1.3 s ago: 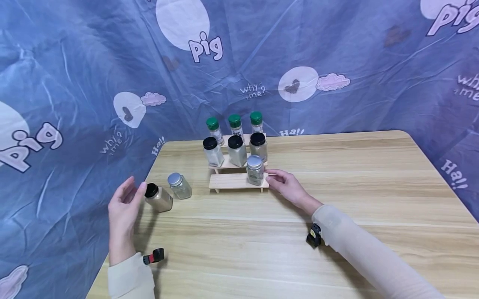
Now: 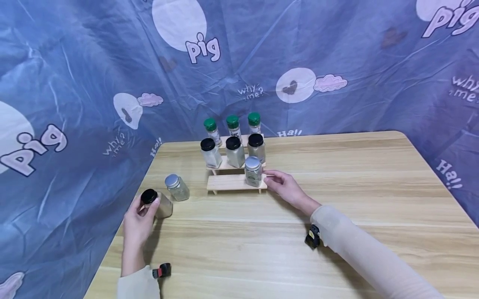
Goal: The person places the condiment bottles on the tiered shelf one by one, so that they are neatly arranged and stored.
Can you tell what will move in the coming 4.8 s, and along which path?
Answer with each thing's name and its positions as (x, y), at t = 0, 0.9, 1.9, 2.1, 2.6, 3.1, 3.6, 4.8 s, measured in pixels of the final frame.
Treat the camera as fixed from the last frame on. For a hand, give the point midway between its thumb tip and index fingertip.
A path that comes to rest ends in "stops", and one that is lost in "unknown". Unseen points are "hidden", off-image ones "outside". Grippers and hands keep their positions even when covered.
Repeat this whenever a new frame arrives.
black-lidded jar of beige powder: (157, 203) (209, 182) (232, 173) stops
silver-lidded glass spice jar: (177, 188) (177, 188) (177, 188) (177, 188) (177, 188) (177, 188) (176, 187) (199, 177)
left hand: (156, 197) (211, 176) (237, 166) (237, 165) (199, 158) (170, 171) (177, 180) (201, 170)

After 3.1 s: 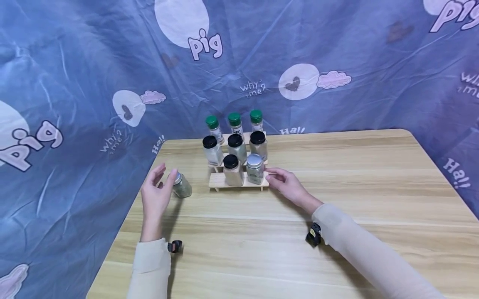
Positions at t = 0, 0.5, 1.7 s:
silver-lidded glass spice jar: (180, 185) (178, 184) (201, 174)
left hand: (172, 168) (180, 177) (203, 167)

